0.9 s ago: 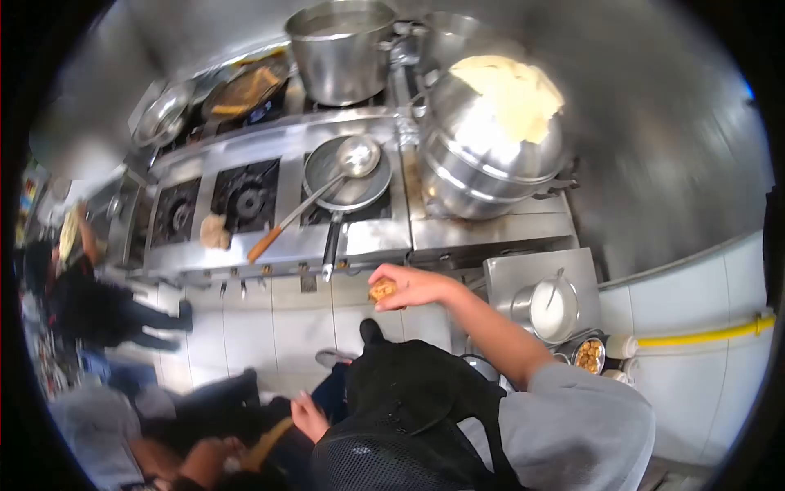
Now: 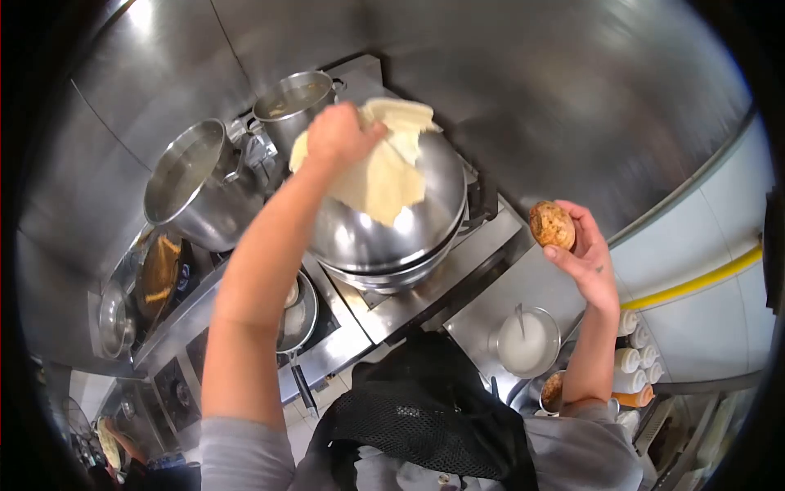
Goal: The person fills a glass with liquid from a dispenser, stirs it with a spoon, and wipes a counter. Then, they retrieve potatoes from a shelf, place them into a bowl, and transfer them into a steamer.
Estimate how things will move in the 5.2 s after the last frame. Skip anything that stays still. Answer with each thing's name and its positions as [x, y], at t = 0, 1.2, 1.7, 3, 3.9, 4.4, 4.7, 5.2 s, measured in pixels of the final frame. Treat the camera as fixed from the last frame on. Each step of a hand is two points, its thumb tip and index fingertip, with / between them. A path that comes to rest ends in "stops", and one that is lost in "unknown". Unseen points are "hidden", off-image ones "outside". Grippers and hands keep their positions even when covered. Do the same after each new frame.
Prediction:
domed steel steamer lid: [383, 199] [353, 137] [389, 195] [362, 204] stops
pale yellow cloth: [374, 162] [348, 103] [393, 161] [357, 177] stops
left hand: [382, 128]/[352, 124] [345, 62]/[318, 54] [391, 132]/[371, 115] [283, 352]/[287, 348] [410, 483]/[416, 479] outside outside/[482, 482] outside
right hand: [546, 250]/[556, 202] [525, 169]/[522, 156] [558, 222]/[554, 208] [345, 148]/[339, 134] unknown

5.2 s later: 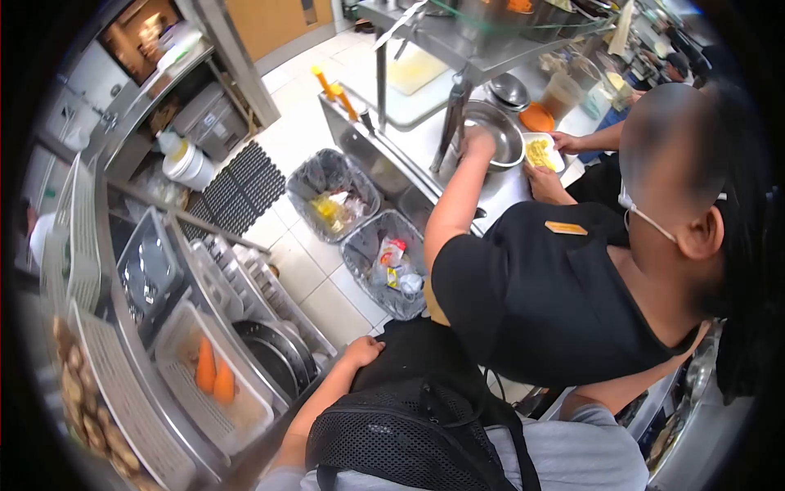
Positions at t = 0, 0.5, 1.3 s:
left hand: [385, 343]/[376, 349] [358, 296]/[350, 297] [477, 175]/[478, 168]
right hand: [669, 251]/[673, 254] [522, 135]/[521, 130] [659, 173]/[672, 167]

